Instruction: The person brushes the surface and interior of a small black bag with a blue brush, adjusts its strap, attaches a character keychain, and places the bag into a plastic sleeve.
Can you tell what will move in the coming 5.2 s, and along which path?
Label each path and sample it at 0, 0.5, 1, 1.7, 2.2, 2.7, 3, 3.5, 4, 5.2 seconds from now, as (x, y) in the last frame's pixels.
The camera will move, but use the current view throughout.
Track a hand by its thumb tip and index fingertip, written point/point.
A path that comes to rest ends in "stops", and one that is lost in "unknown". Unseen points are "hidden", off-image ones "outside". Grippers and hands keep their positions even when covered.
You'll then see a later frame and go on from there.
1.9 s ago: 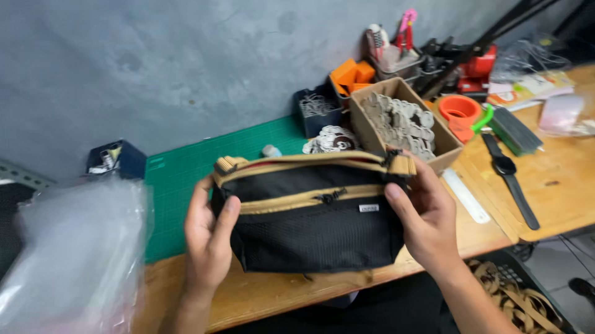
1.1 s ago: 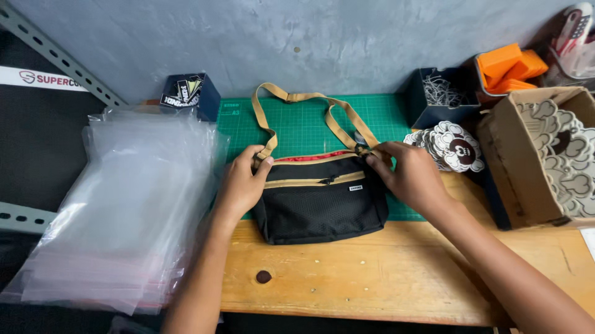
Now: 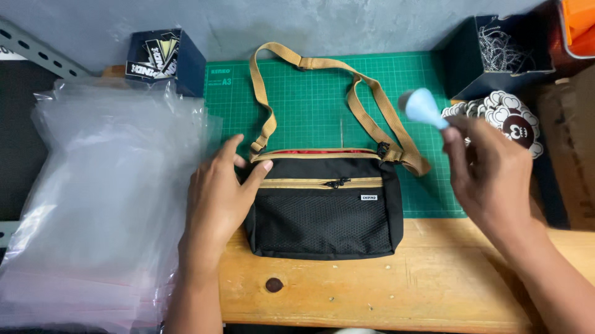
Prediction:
small black bag with tan strap: (324, 204) (337, 182) (345, 176) (344, 178) (347, 181) (346, 182) (358, 194) (371, 198) (377, 210) (363, 205)
light blue brush: (435, 116) (418, 153) (423, 147) (419, 148) (416, 150) (417, 143) (355, 176) (375, 146) (369, 151) (370, 151)
left hand: (267, 163)/(241, 136) (289, 178)/(242, 114) (279, 154)/(281, 170) (271, 160)/(258, 172) (284, 149)/(275, 166) (278, 147)/(267, 179) (298, 158)/(298, 183) (317, 163)/(315, 150) (324, 169)/(328, 182) (313, 166)/(316, 183)
right hand: (450, 130)/(445, 127) (403, 159)/(409, 141) (411, 153)/(416, 128) (409, 153)/(412, 130) (409, 155)/(407, 132) (405, 158)/(415, 117) (358, 186)/(348, 154) (341, 161)/(339, 143) (343, 158)/(347, 169) (364, 149)/(360, 139)

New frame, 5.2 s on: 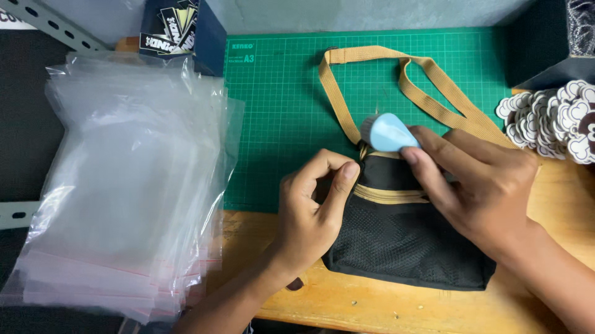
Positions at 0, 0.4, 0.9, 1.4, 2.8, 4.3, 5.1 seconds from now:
small black bag with tan strap: (409, 218) (404, 218) (399, 210) (397, 206) (364, 176) (324, 212) (321, 214)
light blue brush: (400, 139) (381, 173) (410, 130) (378, 158) (443, 109) (412, 150) (402, 182)
left hand: (351, 168)/(352, 186) (344, 165)/(353, 168) (335, 158)/(340, 172) (328, 154)/(332, 169) (293, 139)/(290, 107) (373, 179)/(363, 182) (359, 169)/(359, 174)
right hand: (412, 148)/(407, 136) (395, 187)/(396, 165) (419, 146)/(424, 142) (395, 175)/(422, 194) (425, 140)/(451, 119) (398, 171)/(391, 156) (411, 188)/(398, 158)

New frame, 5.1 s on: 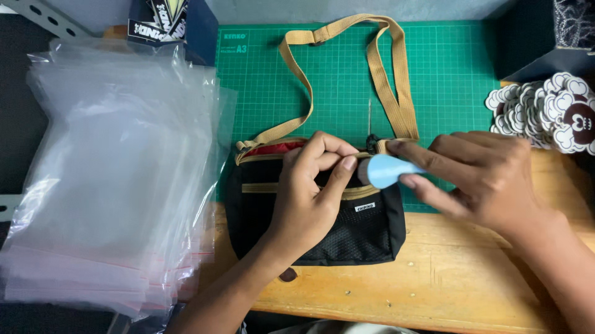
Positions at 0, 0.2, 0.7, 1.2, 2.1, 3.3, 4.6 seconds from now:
small black bag with tan strap: (316, 202) (311, 201) (317, 193) (368, 169) (368, 153) (374, 141) (410, 135)
light blue brush: (395, 170) (423, 135) (408, 137) (451, 98) (467, 98) (366, 175) (415, 147)
left hand: (353, 156)/(353, 162) (349, 150)/(346, 159) (351, 157)/(364, 137) (294, 141)/(273, 117) (294, 143)/(271, 101) (330, 186)/(324, 180) (366, 165)/(366, 173)
right hand: (404, 176)/(391, 147) (439, 139)/(428, 131) (385, 172)/(401, 165) (445, 116)/(463, 92) (475, 115)/(494, 105) (358, 195)/(369, 190) (385, 155)/(384, 162)

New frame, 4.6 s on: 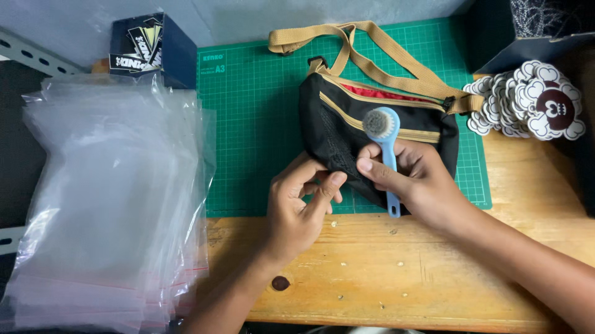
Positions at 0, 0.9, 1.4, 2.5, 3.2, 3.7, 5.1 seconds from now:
small black bag with tan strap: (379, 139) (370, 140) (367, 139) (370, 144) (382, 144) (380, 145) (379, 154)
light blue brush: (387, 150) (376, 140) (367, 159) (404, 138) (380, 144) (376, 151) (369, 137)
left hand: (339, 172)/(341, 180) (324, 168)/(326, 176) (320, 168)/(325, 176) (328, 171)/(329, 181) (352, 188)/(346, 189) (342, 180)/(342, 192) (285, 153)/(286, 161)
right hand: (359, 160)/(359, 167) (372, 154)/(390, 155) (369, 177)/(384, 167) (405, 160)/(439, 167) (359, 179)/(365, 180) (364, 174)/(391, 185) (372, 144)/(399, 157)

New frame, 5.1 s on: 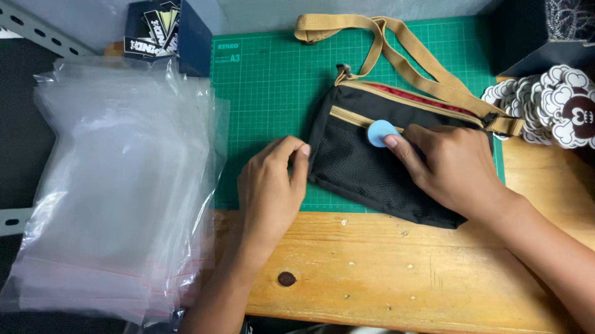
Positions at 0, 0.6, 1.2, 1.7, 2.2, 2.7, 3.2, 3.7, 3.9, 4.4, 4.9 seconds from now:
small black bag with tan strap: (400, 153) (402, 154) (402, 155) (402, 155) (415, 174) (356, 155) (361, 155) (358, 156) (360, 157) (358, 158) (350, 130)
light blue brush: (389, 135) (386, 141) (382, 154) (383, 155) (424, 83) (485, 61) (469, 75) (440, 146) (492, 114) (474, 157) (542, 90)
left hand: (303, 147)/(303, 155) (312, 152)/(304, 167) (316, 137)/(311, 152) (325, 146)/(311, 152) (344, 174)/(334, 166) (283, 146)/(264, 154) (355, 170)/(344, 140) (366, 190)/(345, 136) (372, 193)/(367, 144) (402, 223)/(404, 209) (285, 168)/(287, 140)
right hand: (391, 142)/(418, 157) (386, 147)/(417, 161) (381, 161)/(414, 168) (382, 160)/(414, 167) (436, 98)/(436, 98) (511, 71)/(489, 85) (491, 78)/(507, 57) (456, 155)/(442, 142) (505, 115)/(504, 108) (482, 165)/(479, 152) (563, 98)/(568, 90)

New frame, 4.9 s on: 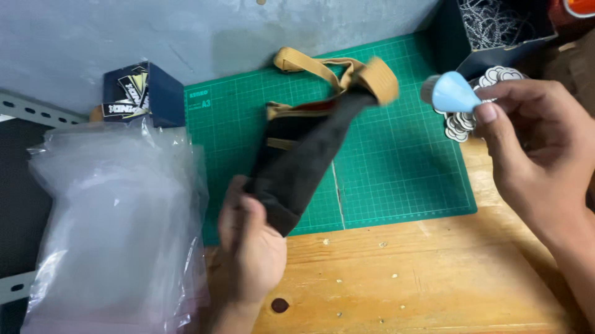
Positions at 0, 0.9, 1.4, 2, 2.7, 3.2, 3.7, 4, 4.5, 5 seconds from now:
small black bag with tan strap: (302, 158) (367, 186) (368, 189) (365, 184) (349, 178) (351, 176) (350, 173) (353, 173) (345, 176) (348, 172)
light blue brush: (465, 96) (425, 127) (417, 168) (439, 159) (329, 111) (282, 154) (316, 176) (310, 189) (320, 132) (351, 202)
left hand: (249, 200)/(250, 174) (287, 182)/(276, 169) (336, 227)/(348, 223) (300, 209)/(311, 200) (295, 221)/(271, 232) (284, 222)/(262, 239) (287, 218)/(272, 229) stops
right hand: (483, 102)/(486, 94) (439, 135)/(436, 121) (428, 173)/(416, 161) (454, 160)/(446, 156) (357, 127)/(350, 114) (300, 151)/(294, 149) (341, 169)/(329, 169) (330, 179)/(327, 184) (344, 128)/(338, 131) (366, 188)/(356, 192)

